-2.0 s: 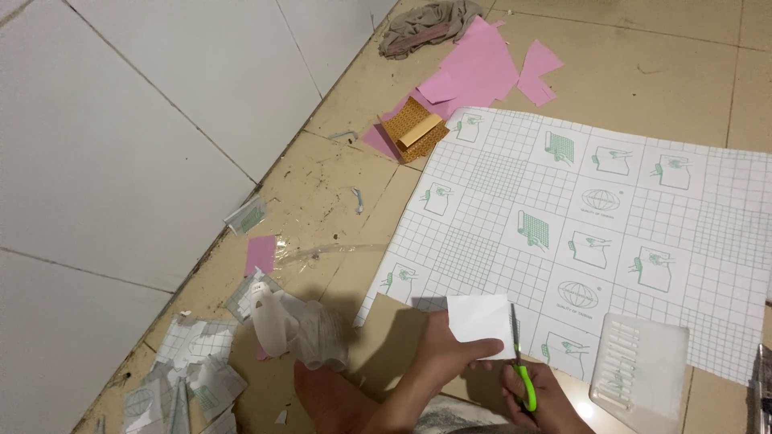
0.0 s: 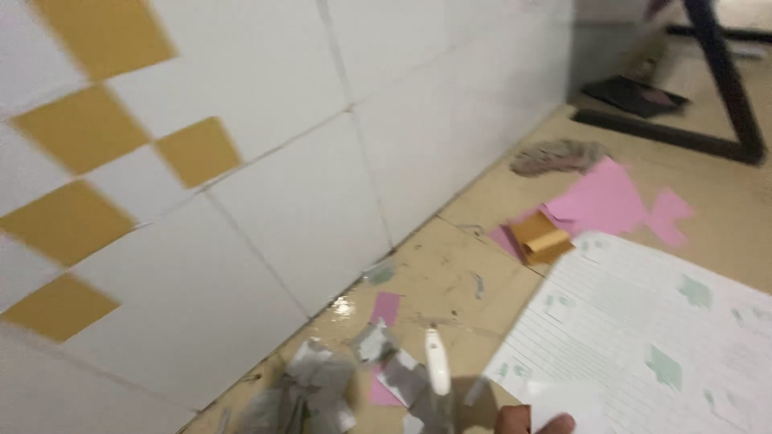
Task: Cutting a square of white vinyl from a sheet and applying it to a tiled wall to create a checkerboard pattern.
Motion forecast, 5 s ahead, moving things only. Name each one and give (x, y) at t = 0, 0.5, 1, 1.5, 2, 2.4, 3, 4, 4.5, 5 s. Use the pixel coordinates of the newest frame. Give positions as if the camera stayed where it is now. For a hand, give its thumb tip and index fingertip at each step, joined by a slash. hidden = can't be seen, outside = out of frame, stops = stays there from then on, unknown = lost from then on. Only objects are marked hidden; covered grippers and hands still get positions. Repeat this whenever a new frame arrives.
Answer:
white vinyl square: hidden (506, 391) outside (358, 281) (410, 329) (413, 352) (412, 369) outside hidden hidden

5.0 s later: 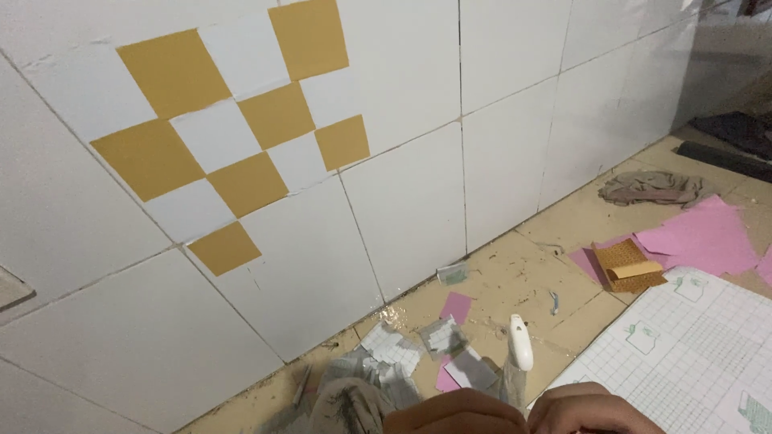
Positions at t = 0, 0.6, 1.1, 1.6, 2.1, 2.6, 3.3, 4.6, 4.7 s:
left hand: outside outside/(555, 431) outside outside outside outside outside outside outside

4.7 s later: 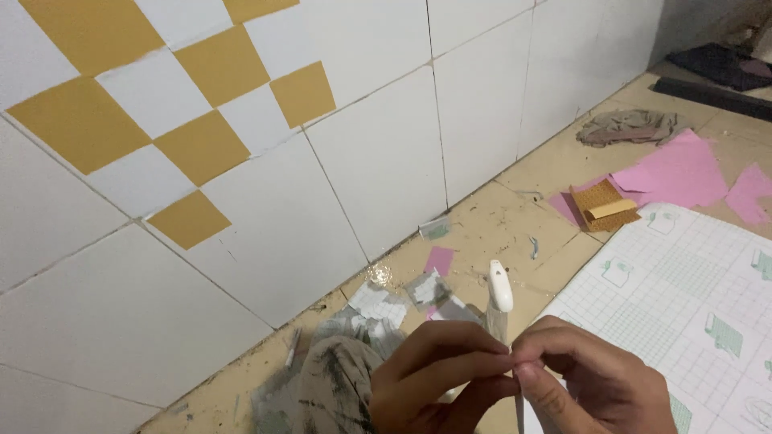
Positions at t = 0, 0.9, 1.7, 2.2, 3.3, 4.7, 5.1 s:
white vinyl square: (521, 404) (528, 398) (541, 393) (538, 395) (534, 400) (555, 409) (537, 392)
left hand: (521, 383)/(508, 367) (527, 398)/(520, 371) (544, 391)/(518, 351) (539, 383)/(517, 352) (510, 357)/(505, 350) (530, 376)/(520, 371) (525, 375)/(512, 366)
right hand: (522, 373)/(513, 369) (533, 381)/(525, 371) (515, 370)/(532, 351) (509, 378)/(524, 352) (524, 364)/(516, 356) (530, 376)/(536, 372) (525, 375)/(529, 367)

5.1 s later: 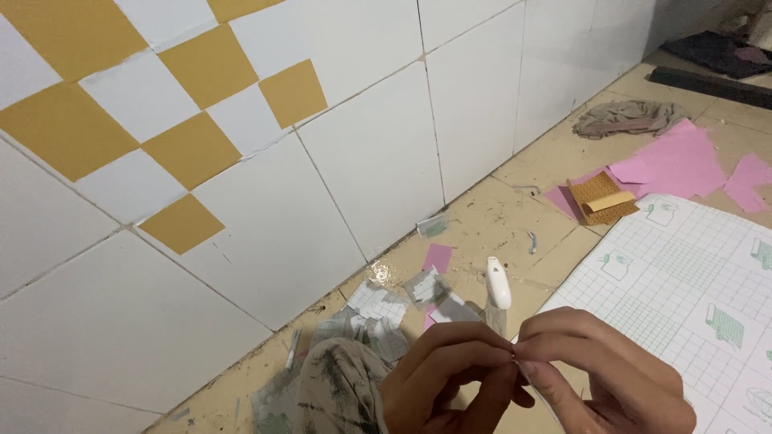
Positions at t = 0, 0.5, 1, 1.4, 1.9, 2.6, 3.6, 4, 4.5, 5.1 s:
white vinyl square: (531, 386) (532, 403) (530, 400) (528, 399) (530, 397) (520, 404) hidden hidden (505, 372) (508, 384)
left hand: (518, 369)/(504, 360) (515, 371)/(506, 363) (512, 367)/(502, 362) (514, 368)/(504, 362) (513, 369)/(506, 362) (513, 368)/(502, 368) (505, 368)/(501, 374) (502, 375)/(496, 377) (489, 367)/(483, 362) (500, 372)/(492, 381)
right hand: (519, 369)/(523, 361) (521, 370)/(522, 365) (521, 369)/(521, 364) (523, 370)/(520, 364) (523, 369)/(523, 361) (515, 372)/(518, 365) (519, 375)/(525, 386) (507, 371)/(517, 379) (518, 371)/(516, 375) (508, 369)/(503, 374)

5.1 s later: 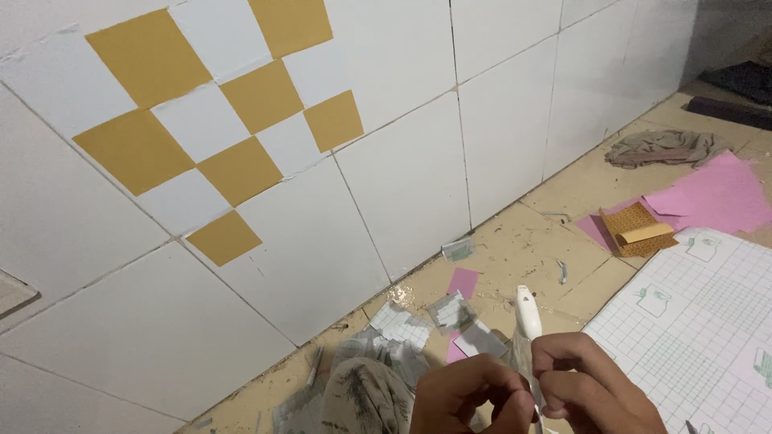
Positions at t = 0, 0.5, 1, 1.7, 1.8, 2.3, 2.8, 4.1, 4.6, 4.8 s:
white vinyl square: (537, 416) (532, 406) (534, 400) (554, 399) (556, 399) (548, 425) (532, 421) (496, 407) (509, 411) (511, 413)
left hand: (530, 403)/(521, 411) (520, 389)/(519, 402) (518, 395)/(514, 405) (551, 401)/(541, 390) (558, 405)/(539, 392) (524, 374)/(511, 371) (506, 365)/(502, 365) (509, 381)/(507, 367) (514, 389)/(529, 379) (519, 391)/(543, 381)
right hand: (536, 400)/(531, 405) (531, 400)/(530, 401) (541, 392)/(541, 404) (543, 374)/(544, 375) (543, 374)/(544, 375) (517, 359)/(521, 377) (519, 359)/(522, 372) (515, 398)/(566, 406) (515, 404)/(563, 401) (514, 405)/(555, 399)

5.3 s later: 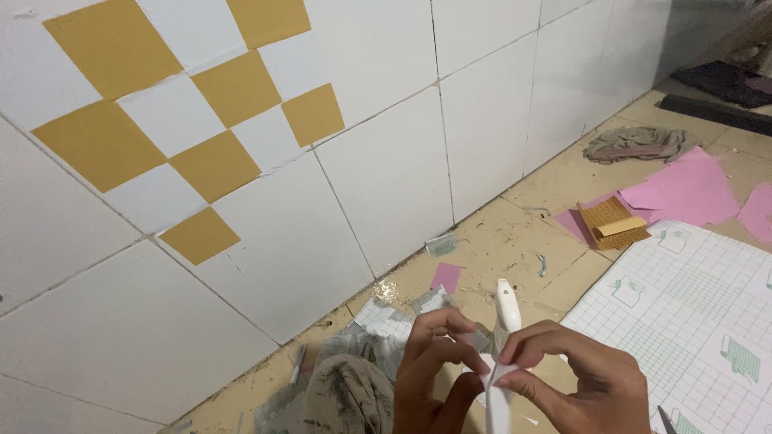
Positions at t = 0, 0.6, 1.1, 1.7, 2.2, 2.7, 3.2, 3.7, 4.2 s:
white vinyl square: (496, 400) (503, 399) (501, 395) (507, 390) (511, 383) (513, 383) (518, 378) (514, 377) (514, 388)
left hand: (485, 372)/(481, 375) (495, 376)/(486, 372) (494, 380)/(491, 357) (483, 366)/(481, 355) (493, 379)/(481, 345) (495, 380)/(480, 353) (494, 390)/(488, 368) (480, 393)/(504, 348) (488, 373)/(488, 363)
right hand: (497, 384)/(520, 381) (501, 380)/(500, 351) (501, 365)/(513, 368) (504, 366)/(519, 364) (511, 363)/(529, 363) (520, 362)/(532, 357) (531, 353)/(545, 351) (521, 357)/(535, 355) (494, 366)/(552, 312)

